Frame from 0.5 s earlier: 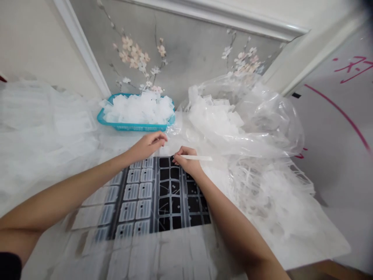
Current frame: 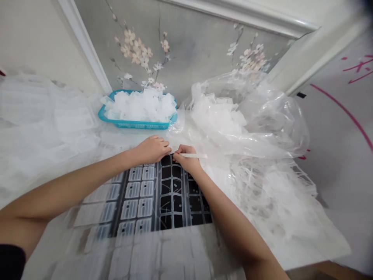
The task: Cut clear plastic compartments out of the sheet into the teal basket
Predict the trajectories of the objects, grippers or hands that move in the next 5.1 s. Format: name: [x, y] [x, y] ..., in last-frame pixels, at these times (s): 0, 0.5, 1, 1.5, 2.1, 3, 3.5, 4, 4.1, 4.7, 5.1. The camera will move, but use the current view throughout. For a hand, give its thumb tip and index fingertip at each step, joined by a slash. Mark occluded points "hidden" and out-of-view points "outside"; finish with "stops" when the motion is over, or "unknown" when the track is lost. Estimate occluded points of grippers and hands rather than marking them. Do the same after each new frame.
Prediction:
white craft knife: [191, 156] [187, 173] outside outside stops
clear plastic compartment piece: hidden [144, 145] [139, 189] [150, 186] [154, 194] [151, 209] [155, 206] [169, 200] [169, 198] [133, 206] [134, 209]
left hand: [169, 153]/[168, 153] [143, 133]/[148, 134] [136, 177]/[141, 174] [146, 187]/[153, 177] [151, 191]/[155, 184] [131, 172]/[134, 169] [140, 196]/[140, 189] [145, 208]/[153, 197] [138, 203]/[155, 197] [131, 182]/[147, 183] [135, 185]/[149, 189]
right hand: [175, 154]/[177, 156] [177, 157]/[172, 153] [145, 208]/[144, 195] [158, 195]/[155, 190] [155, 195]/[155, 191] [157, 213]/[155, 207] [165, 206]/[163, 199] [181, 197]/[176, 193] [175, 197]/[174, 192] [135, 232]/[135, 223] [138, 227]/[135, 225]

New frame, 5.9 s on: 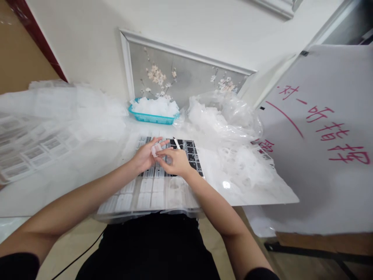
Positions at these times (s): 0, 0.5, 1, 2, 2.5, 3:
clear plastic compartment piece: [156, 149] [161, 151] [166, 156] [167, 155] [167, 152] [189, 145]
left hand: [159, 136]/[164, 137] [164, 140]/[166, 140] [168, 150]/[163, 153] [163, 149]/[162, 153] [151, 134]/[150, 138] [170, 153]/[167, 152]
right hand: [160, 159]/[156, 154] [162, 153]/[162, 156] [168, 147]/[171, 153] [166, 147]/[167, 152] [173, 143]/[175, 152] [196, 133]/[190, 138]

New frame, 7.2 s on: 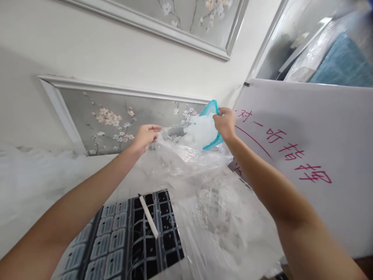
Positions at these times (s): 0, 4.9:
teal plastic basket: [210, 125] [104, 164]
left hand: [159, 136]/[162, 129] [105, 221]/[115, 198]

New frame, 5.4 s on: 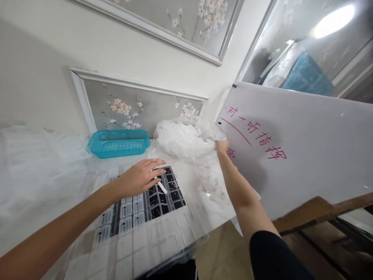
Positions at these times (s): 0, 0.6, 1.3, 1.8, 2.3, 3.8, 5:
white craft knife: [160, 185] [160, 185] [156, 171] [153, 163] [180, 221] [175, 251] [161, 261]
clear plastic compartment sheet: [135, 222] [134, 222] [134, 219] [131, 206] [131, 205] [131, 209] [131, 209]
left hand: [159, 178]/[166, 173] [117, 222]/[128, 189] [124, 172]/[119, 167] [120, 164]/[120, 158] [139, 222]/[142, 219] [118, 185]/[119, 188] [127, 254]/[126, 249]

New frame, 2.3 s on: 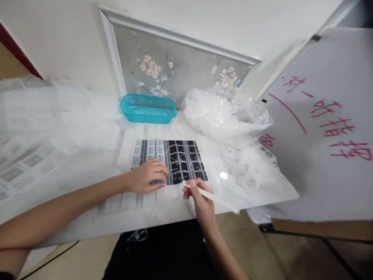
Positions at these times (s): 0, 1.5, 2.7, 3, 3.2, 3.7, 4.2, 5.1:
white craft knife: [210, 196] [199, 220] [185, 223] [183, 220] [184, 221] [168, 257] [170, 261] [189, 160]
clear plastic compartment piece: hidden hidden hidden [159, 184] [129, 139] [155, 193] [151, 190] [165, 145]
left hand: [165, 184]/[167, 183] [147, 147]/[147, 150] [154, 206]/[152, 202] [156, 171]/[152, 178] [132, 133]/[133, 138] [154, 191]/[156, 188] [147, 198]/[154, 186] [141, 142]/[151, 143]
right hand: [194, 182]/[187, 185] [173, 206]/[179, 213] [163, 210]/[168, 218] [163, 210]/[170, 217] [163, 209]/[168, 213] [152, 199]/[155, 181] [151, 207]/[154, 192] [169, 142]/[172, 140]

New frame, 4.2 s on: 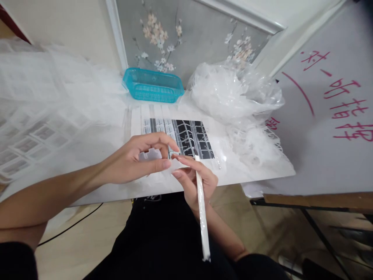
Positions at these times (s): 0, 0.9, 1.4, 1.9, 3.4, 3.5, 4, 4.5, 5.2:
white craft knife: [202, 206] [203, 133] [205, 135] [201, 145] [207, 147] [214, 157] [207, 168] [202, 164] [194, 167]
clear plastic compartment piece: hidden [158, 130] [167, 129] [171, 132] [159, 78] [171, 90] stops
clear plastic compartment piece: [174, 156] [177, 120] [184, 126] [176, 136] [160, 84] [161, 90] stops
clear plastic compartment piece: hidden hidden hidden hidden hidden hidden hidden [171, 137] [150, 127]
left hand: [172, 161]/[177, 152] [156, 113]/[165, 116] [174, 132]/[172, 122] [173, 136]/[169, 127] [161, 75]/[159, 77] [174, 99]/[168, 89] [179, 160]/[185, 161] [166, 128]/[168, 135] [169, 163]/[173, 161]
right hand: [173, 171]/[176, 157] [183, 116]/[184, 115] [188, 121]/[186, 117] [181, 130]/[184, 130] [200, 135]/[195, 141] [195, 148]/[196, 153] [186, 163]/[189, 167] [186, 162]/[190, 165] [176, 165]/[181, 168]

